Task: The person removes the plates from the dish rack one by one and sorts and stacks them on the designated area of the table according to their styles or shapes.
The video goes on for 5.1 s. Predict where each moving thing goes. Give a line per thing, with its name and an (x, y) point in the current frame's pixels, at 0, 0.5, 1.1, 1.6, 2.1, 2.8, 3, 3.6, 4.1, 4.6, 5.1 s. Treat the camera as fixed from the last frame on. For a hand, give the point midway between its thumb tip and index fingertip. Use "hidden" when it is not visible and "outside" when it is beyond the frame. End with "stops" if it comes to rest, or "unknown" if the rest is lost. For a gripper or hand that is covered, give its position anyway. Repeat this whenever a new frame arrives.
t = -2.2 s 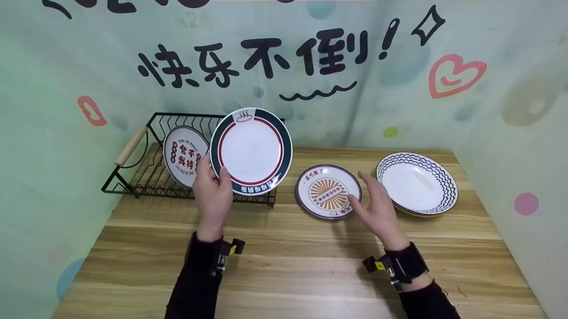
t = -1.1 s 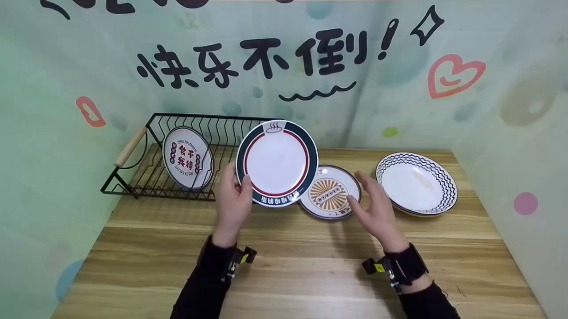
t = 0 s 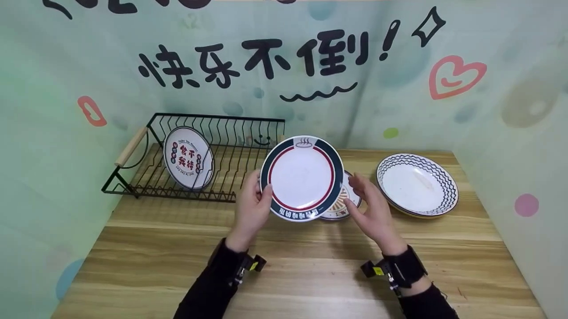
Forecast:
white plate with dark green rim and red ring: (302, 178) (313, 186) (316, 189) (318, 190) (320, 190) (325, 186) (327, 185) (328, 185) (329, 186) (332, 188) (334, 190)
left hand: (269, 173) (280, 178) (282, 180) (284, 180) (285, 179) (277, 172) (272, 168) (260, 164) (253, 162) (247, 160) (242, 160)
right hand: (348, 181) (347, 183) (350, 188) (351, 188) (355, 185) (359, 183) (360, 182) (360, 183) (360, 184) stops

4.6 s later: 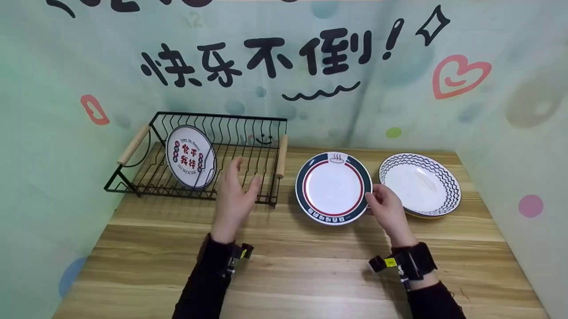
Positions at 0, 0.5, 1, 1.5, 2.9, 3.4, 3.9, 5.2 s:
left hand: (249, 160) (244, 159) (238, 158) (227, 157) (199, 149) (186, 145) (176, 142) (168, 145)

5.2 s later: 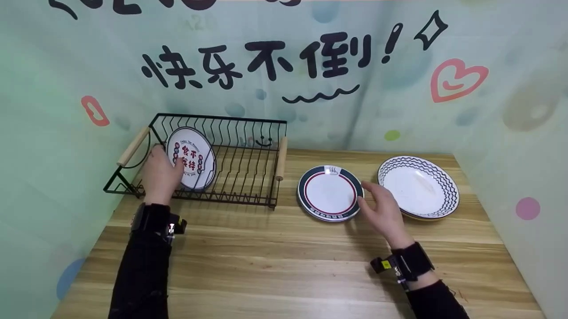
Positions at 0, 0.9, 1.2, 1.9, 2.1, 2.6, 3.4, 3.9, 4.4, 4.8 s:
white plate with red Chinese characters: (191, 159) (191, 159) (190, 159) (190, 158) (189, 158) (189, 158) (185, 149) (184, 137) (196, 135) (207, 133)
left hand: (168, 147) (168, 151) (168, 154) (168, 155) (168, 155) (168, 155) (165, 147) (160, 139) (170, 138) (179, 138)

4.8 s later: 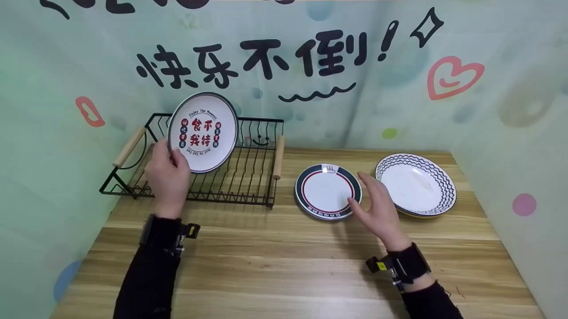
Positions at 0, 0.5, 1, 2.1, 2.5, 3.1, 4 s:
white plate with red Chinese characters: (202, 133) (215, 134) (229, 139) (259, 149) (271, 153) (291, 163) (313, 179)
left hand: (175, 138) (185, 140) (198, 145) (226, 154) (237, 157) (257, 164) (277, 174)

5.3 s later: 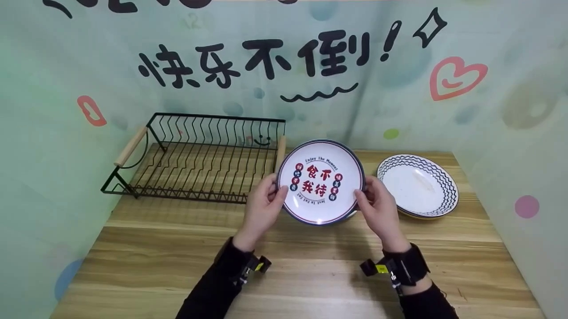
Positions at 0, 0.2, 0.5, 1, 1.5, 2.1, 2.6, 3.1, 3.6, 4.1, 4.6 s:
white plate with red Chinese characters: (320, 182) (321, 184) (324, 183) (328, 182) (329, 184) (331, 186) stops
left hand: (286, 176) (283, 176) (277, 175) (265, 174) (259, 177) (252, 179) (242, 176) (233, 175) (222, 173) (213, 172) (208, 173)
right hand: (354, 179) (355, 180) (357, 179) (360, 179) (361, 181) (361, 182) (363, 185) (364, 186) (364, 188) (362, 189) (359, 190)

